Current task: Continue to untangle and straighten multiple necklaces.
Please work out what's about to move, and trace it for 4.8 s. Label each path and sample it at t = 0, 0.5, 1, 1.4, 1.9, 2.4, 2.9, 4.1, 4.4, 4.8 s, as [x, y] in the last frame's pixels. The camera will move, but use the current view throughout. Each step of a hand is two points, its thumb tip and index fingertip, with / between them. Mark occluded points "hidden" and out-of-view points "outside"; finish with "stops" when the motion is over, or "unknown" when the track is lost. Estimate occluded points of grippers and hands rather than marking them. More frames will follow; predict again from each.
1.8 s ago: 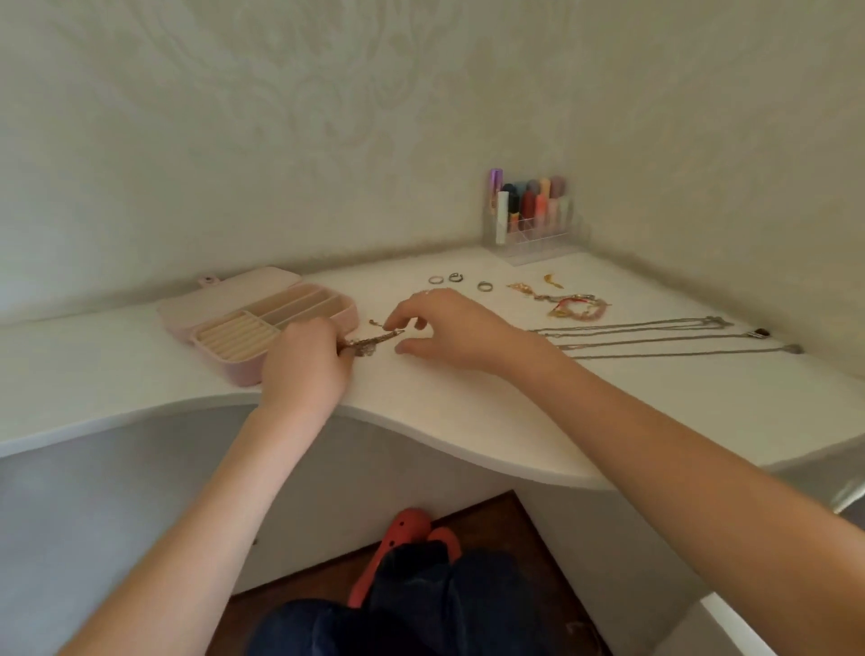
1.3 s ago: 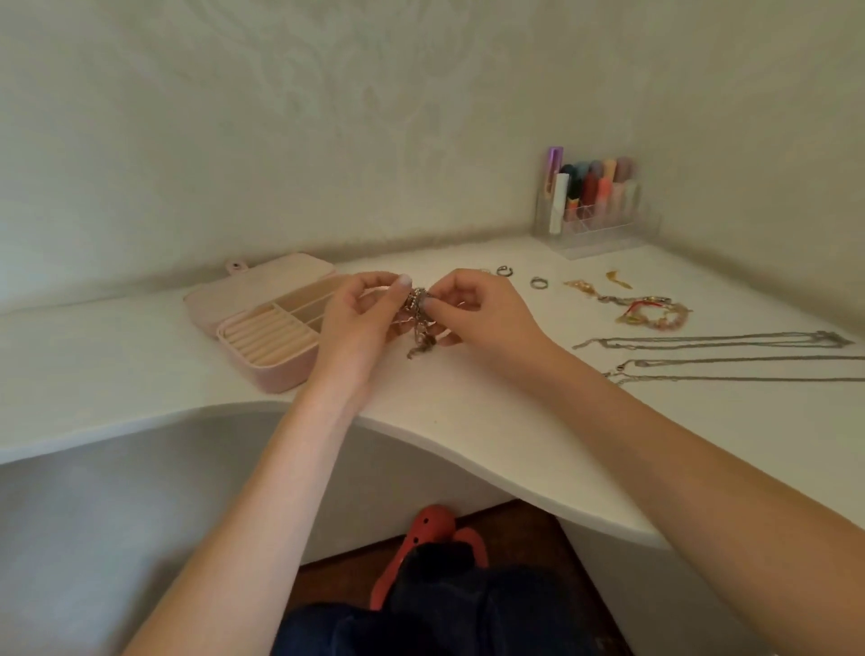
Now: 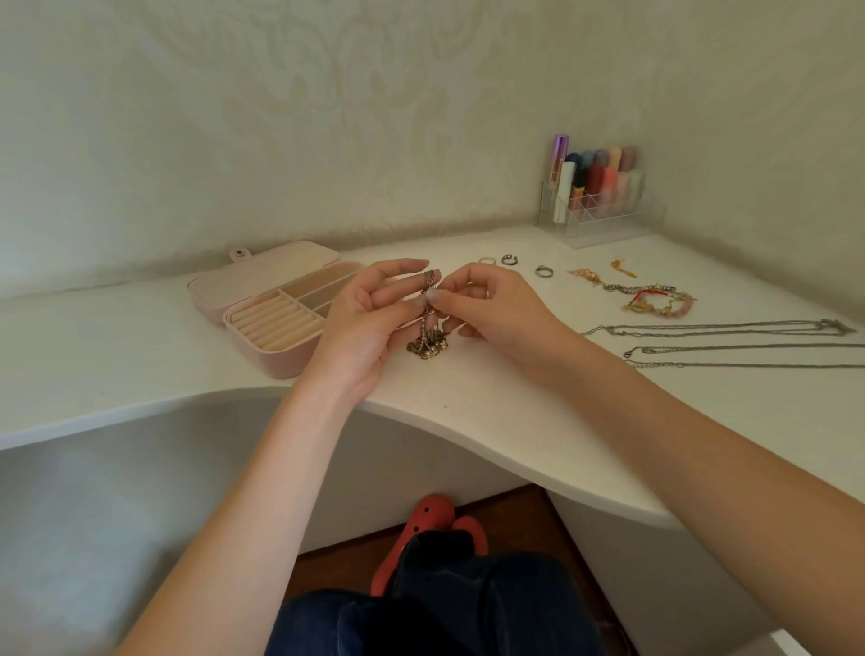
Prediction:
tangled bunch of necklaces: [428, 335] [433, 340] [433, 334] [422, 334] [420, 336] [426, 339] [425, 336] [457, 333] [457, 333] [447, 339]
left hand: [425, 303]/[428, 266] [434, 301]/[427, 259] [436, 284]/[434, 268] [412, 260]/[417, 260] [400, 256]/[414, 257] [398, 257]/[412, 256] [389, 250]/[409, 259] [413, 319]/[428, 322] [425, 315]/[437, 325] [419, 323]/[420, 346]
right hand: [426, 292]/[435, 295] [462, 265]/[465, 252] [488, 242]/[497, 217] [538, 274]/[505, 255] [423, 351]/[434, 342] [432, 305]/[443, 315] [469, 264]/[469, 271] [527, 218]/[542, 266] [453, 308]/[482, 315] [475, 282]/[481, 305]

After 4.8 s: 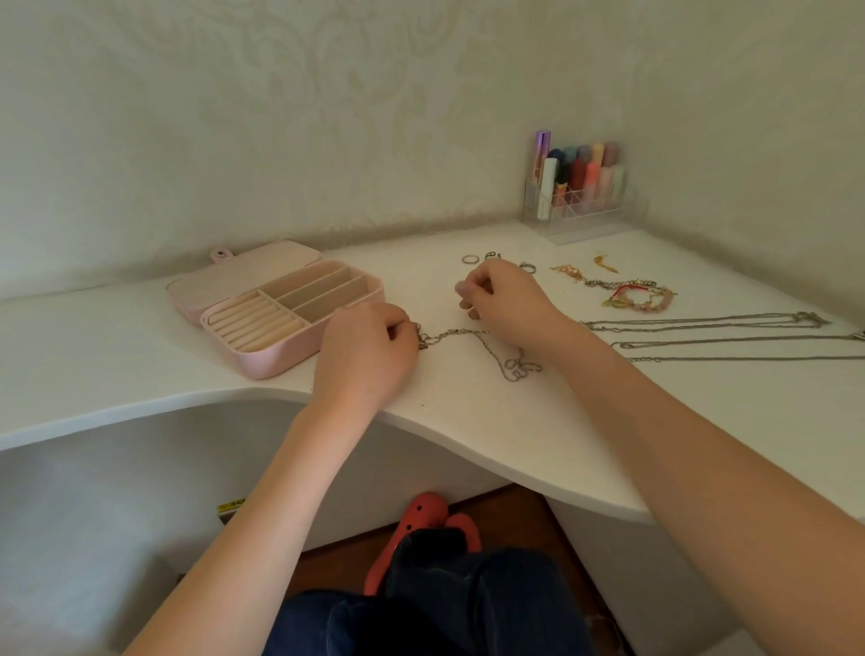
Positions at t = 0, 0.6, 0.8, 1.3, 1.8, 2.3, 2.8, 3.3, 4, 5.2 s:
tangled bunch of necklaces: [423, 337] [414, 331] [408, 333] [409, 336] [408, 332] [425, 319] [409, 312] [392, 315] [362, 322] [399, 340]
thin silver pendant necklace: hidden hidden hidden hidden [416, 277] [447, 247] [424, 256] [431, 242] [458, 261] [516, 309]
left hand: [397, 322]/[401, 344] [419, 328]/[429, 340] [433, 336]/[425, 341] [382, 284]/[383, 298] [407, 260]/[400, 258] [414, 275]/[416, 257] [376, 261]/[371, 202] [363, 268]/[360, 183] [319, 196]/[370, 255] [414, 296]/[403, 317]
right hand: [455, 279]/[462, 302] [440, 280]/[441, 297] [456, 258]/[455, 269] [476, 245]/[479, 256] [400, 297]/[422, 271] [470, 216]/[465, 226] [458, 222]/[457, 239] [487, 210]/[476, 227] [580, 182]/[565, 194] [506, 208]/[499, 246]

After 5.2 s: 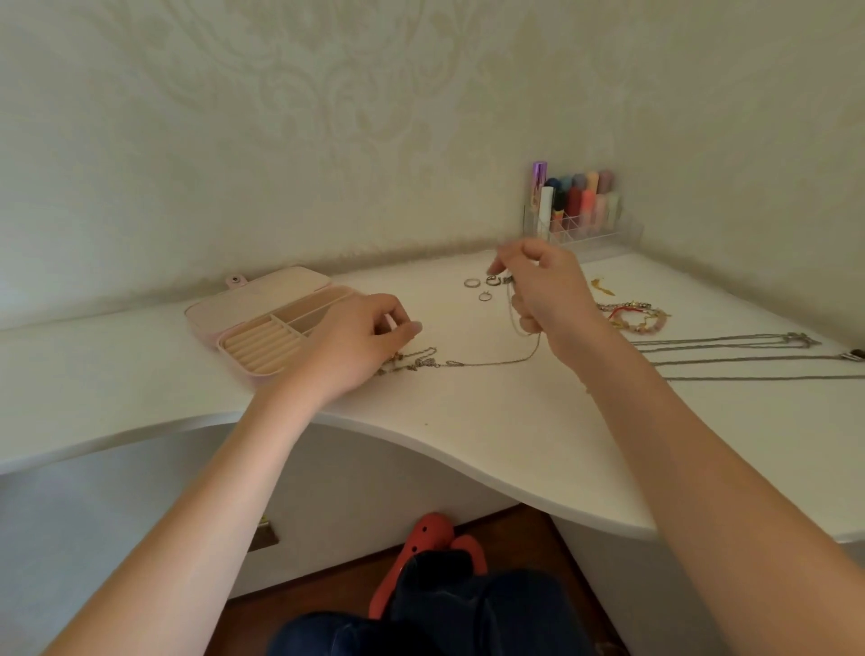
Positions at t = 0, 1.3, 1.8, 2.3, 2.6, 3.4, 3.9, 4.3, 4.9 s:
tangled bunch of necklaces: [403, 363] [423, 370] stops
thin silver pendant necklace: [514, 331] [479, 312] [455, 309] [476, 311] [470, 315] [470, 309] [494, 265] [522, 273] [687, 339]
left hand: [418, 320]/[407, 339] [419, 267]/[428, 268] [439, 278]/[449, 289] [438, 292]/[446, 309] [431, 272]/[445, 297] [439, 273]/[450, 299] [440, 292]/[474, 299] [416, 291]/[431, 312] [577, 372]/[594, 389]
right hand: [503, 238]/[496, 273] [469, 272]/[455, 280] [452, 272]/[446, 276] [465, 279]/[458, 280] [458, 299]/[445, 293] [452, 274]/[450, 299] [557, 200]/[538, 214] [647, 186]/[624, 206] [842, 292]/[853, 299]

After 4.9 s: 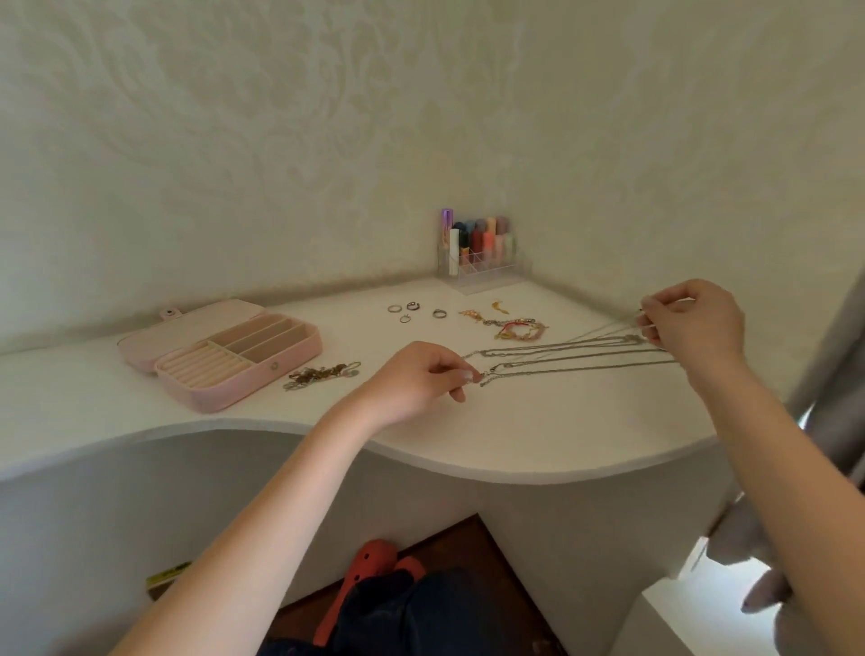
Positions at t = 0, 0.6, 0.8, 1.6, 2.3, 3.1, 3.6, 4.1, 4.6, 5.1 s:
tangled bunch of necklaces: [319, 375] [319, 375] [319, 375] [363, 367] [310, 344] [305, 346] [310, 353] [321, 336] [328, 347] [319, 336]
thin silver pendant necklace: [568, 346] [606, 385] [604, 383] [597, 385] stops
left hand: [469, 367]/[482, 380] [500, 381]/[516, 375] [499, 381]/[516, 380] [339, 370]/[366, 357] [309, 337]/[310, 336] [294, 337]/[314, 334] [318, 336]/[317, 351] [328, 364]/[329, 352] [327, 307]/[339, 309] [334, 309]/[324, 323]
right hand: [645, 301]/[649, 306] [710, 364]/[709, 372] [713, 359]/[713, 362] [462, 332]/[445, 327] [314, 331]/[322, 341] [331, 301]/[332, 325] [308, 330]/[314, 335] [349, 258]/[350, 286] [330, 273]/[323, 296] [356, 276]/[352, 287]

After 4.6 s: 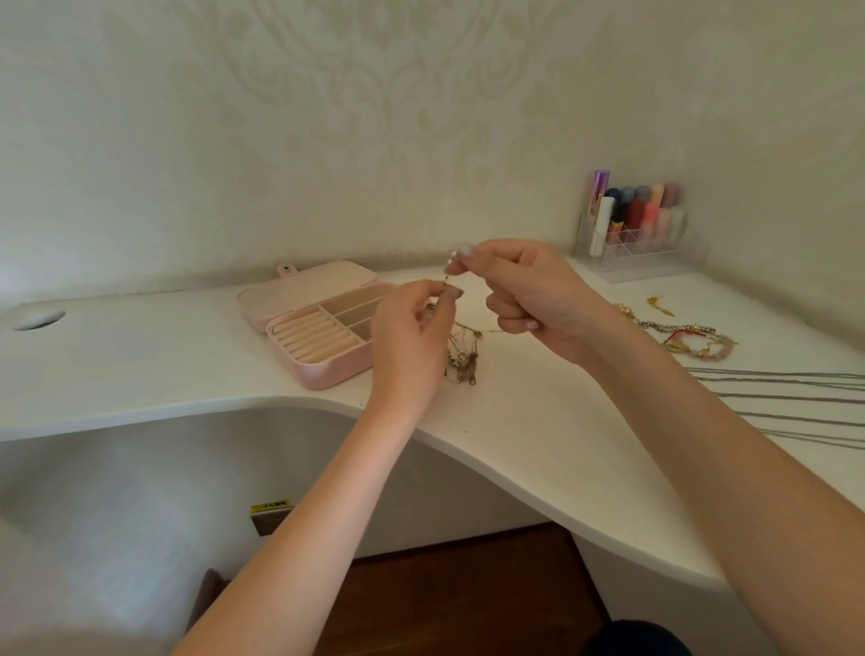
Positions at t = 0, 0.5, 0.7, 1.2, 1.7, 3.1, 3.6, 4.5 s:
tangled bunch of necklaces: [462, 352] [451, 333] [456, 327] [447, 329] [437, 331] [452, 341] stops
left hand: [449, 285]/[462, 289] [458, 289]/[444, 305] [448, 286]/[450, 295] [424, 280]/[437, 294] [411, 280]/[426, 298] [443, 297]/[467, 296] [444, 294]/[453, 303] [443, 302]/[451, 284]
right hand: [462, 245]/[449, 273] [491, 249]/[484, 264] [461, 296]/[468, 306] [485, 269]/[490, 299] [476, 279]/[479, 293] [477, 271]/[475, 284] [466, 271]/[464, 284] [463, 286]/[465, 295]

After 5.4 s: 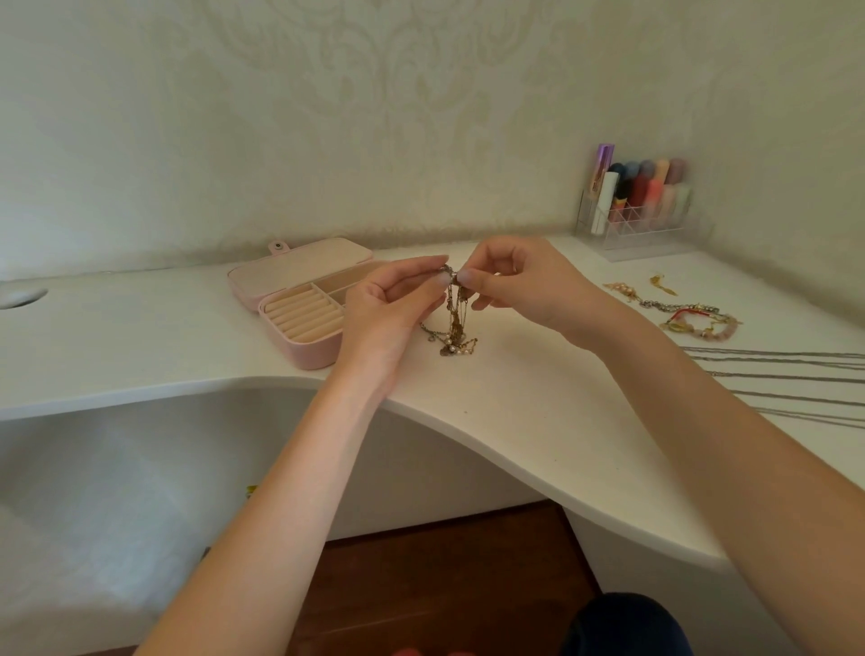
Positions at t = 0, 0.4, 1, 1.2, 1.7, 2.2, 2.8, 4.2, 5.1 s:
tangled bunch of necklaces: [456, 330] [459, 333] [467, 340] [485, 332] [480, 338] [476, 335] [482, 335] stops
left hand: [448, 280]/[446, 260] [444, 290]/[451, 264] [440, 282]/[444, 260] [439, 284]/[446, 260] [442, 285]/[452, 260] [450, 292]/[462, 265] [464, 287]/[460, 264] [465, 298]/[463, 266] [459, 295]/[453, 274]
right hand: [456, 276]/[460, 283] [476, 247]/[475, 260] [473, 271]/[481, 287] [498, 244]/[500, 257] [442, 286]/[444, 291] [471, 265]/[469, 274] [463, 258]/[465, 266] [468, 248]/[475, 255] [485, 259]/[473, 270]

